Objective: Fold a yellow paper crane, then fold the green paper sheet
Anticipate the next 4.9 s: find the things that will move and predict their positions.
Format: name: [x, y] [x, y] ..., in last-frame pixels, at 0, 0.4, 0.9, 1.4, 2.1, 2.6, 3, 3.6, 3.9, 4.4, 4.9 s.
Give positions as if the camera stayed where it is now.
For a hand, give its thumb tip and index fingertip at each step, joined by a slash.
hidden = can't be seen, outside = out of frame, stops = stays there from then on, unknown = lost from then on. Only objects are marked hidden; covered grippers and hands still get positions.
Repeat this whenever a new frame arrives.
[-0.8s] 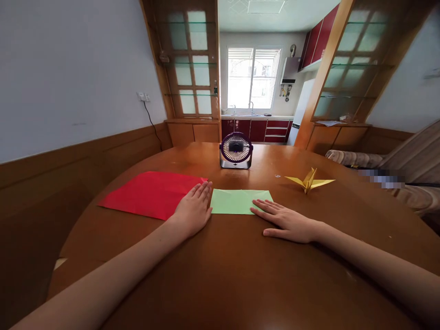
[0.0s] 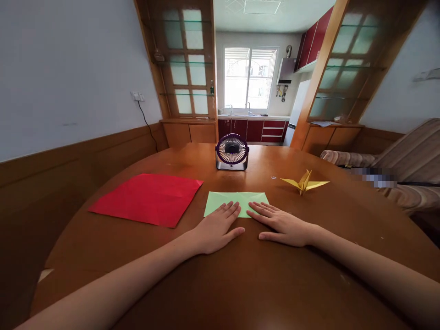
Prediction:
left hand: [244, 231]/[242, 208] [241, 217]/[241, 205] [241, 215]/[238, 215] [239, 214]/[237, 216] [238, 212]/[238, 216] [238, 215]/[243, 203] [243, 211]/[246, 205] [245, 211]/[249, 198] [244, 210]/[244, 197] [234, 209]/[235, 197] [231, 219]/[242, 220]

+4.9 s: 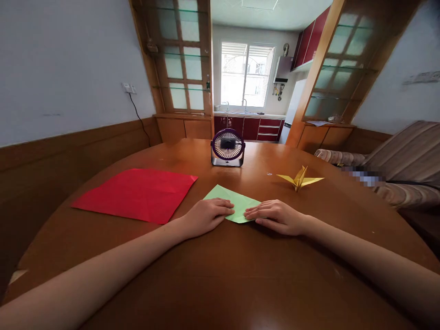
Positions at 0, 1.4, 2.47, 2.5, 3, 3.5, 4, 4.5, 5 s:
left hand: [226, 215]/[236, 215] [224, 222]/[231, 228] [237, 211]/[244, 199] [237, 211]/[244, 199] [240, 213]/[245, 200] [240, 214]/[245, 200] [240, 213]/[246, 199] [235, 212]/[240, 214] [236, 218]/[236, 220]
right hand: [258, 223]/[245, 222] [249, 202]/[251, 198] [248, 202]/[248, 203] [248, 202]/[247, 203] [248, 203]/[246, 203] stops

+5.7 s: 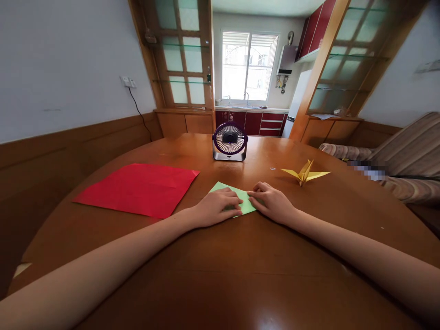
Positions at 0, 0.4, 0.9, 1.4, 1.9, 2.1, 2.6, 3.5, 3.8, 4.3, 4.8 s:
left hand: [241, 212]/[243, 209] [245, 211]/[242, 209] [247, 212]/[244, 212] [247, 213]/[247, 203] [243, 217]/[250, 207] [243, 219]/[252, 207] [242, 222]/[253, 210] [241, 221]/[253, 205] [241, 220]/[252, 205] [249, 211]/[249, 207] [249, 215]/[247, 207]
right hand: [251, 199]/[246, 197] [251, 199]/[246, 198] [251, 198]/[247, 198] [257, 201]/[251, 201] [263, 214]/[250, 214] [261, 218]/[247, 216] [260, 219]/[242, 218] [281, 208]/[272, 211] [284, 206]/[280, 213] [279, 206]/[265, 202] [279, 211]/[267, 210]

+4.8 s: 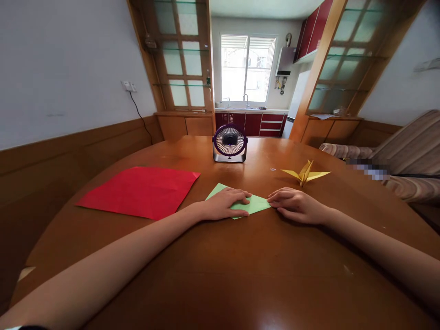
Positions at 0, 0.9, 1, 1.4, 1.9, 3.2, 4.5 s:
left hand: [249, 216]/[248, 208] [249, 216]/[249, 207] [249, 217]/[249, 206] [249, 216]/[250, 205] [249, 217]/[251, 206] [243, 219]/[251, 207] [233, 210]/[233, 204]
right hand: [280, 212]/[268, 210] [276, 212]/[270, 214] [277, 209]/[276, 214] [282, 204]/[283, 213] [281, 204]/[267, 199] [277, 209]/[271, 210] [253, 199]/[251, 200]

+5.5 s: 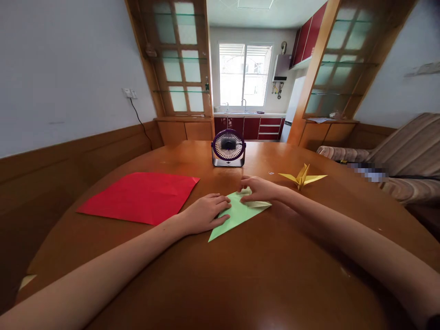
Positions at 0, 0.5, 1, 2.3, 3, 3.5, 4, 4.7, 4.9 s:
green paper sheet: [237, 211] [238, 210] [241, 207] [243, 204] [241, 205] [242, 205] [238, 210] [235, 212] [235, 212]
left hand: [230, 217]/[233, 210] [225, 214]/[231, 211] [230, 216]/[234, 207] [231, 218]/[237, 213] [234, 212]/[237, 203] [232, 212]/[236, 201] [232, 213]/[238, 206] [232, 213]/[234, 199] [232, 214]/[235, 199]
right hand: [242, 201]/[239, 194] [242, 204]/[238, 194] [243, 204]/[243, 195] [247, 192]/[251, 188] [248, 194]/[253, 192] [248, 194]/[252, 194] [249, 199]/[245, 199] [253, 214]/[241, 207] [253, 216]/[241, 208]

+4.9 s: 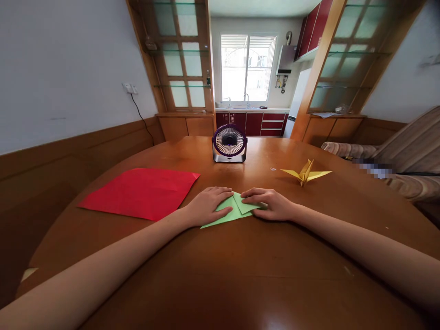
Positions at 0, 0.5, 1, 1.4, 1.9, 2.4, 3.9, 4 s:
left hand: [232, 210]/[235, 195] [232, 214]/[242, 209] [230, 221]/[243, 216] [231, 221]/[243, 217] [231, 222]/[245, 219] [232, 220]/[242, 210] [230, 220]/[244, 215] [230, 220]/[244, 215]
right hand: [254, 212]/[241, 205] [251, 216]/[241, 208] [251, 216]/[243, 211] [252, 217]/[243, 212] [253, 218]/[244, 214] stops

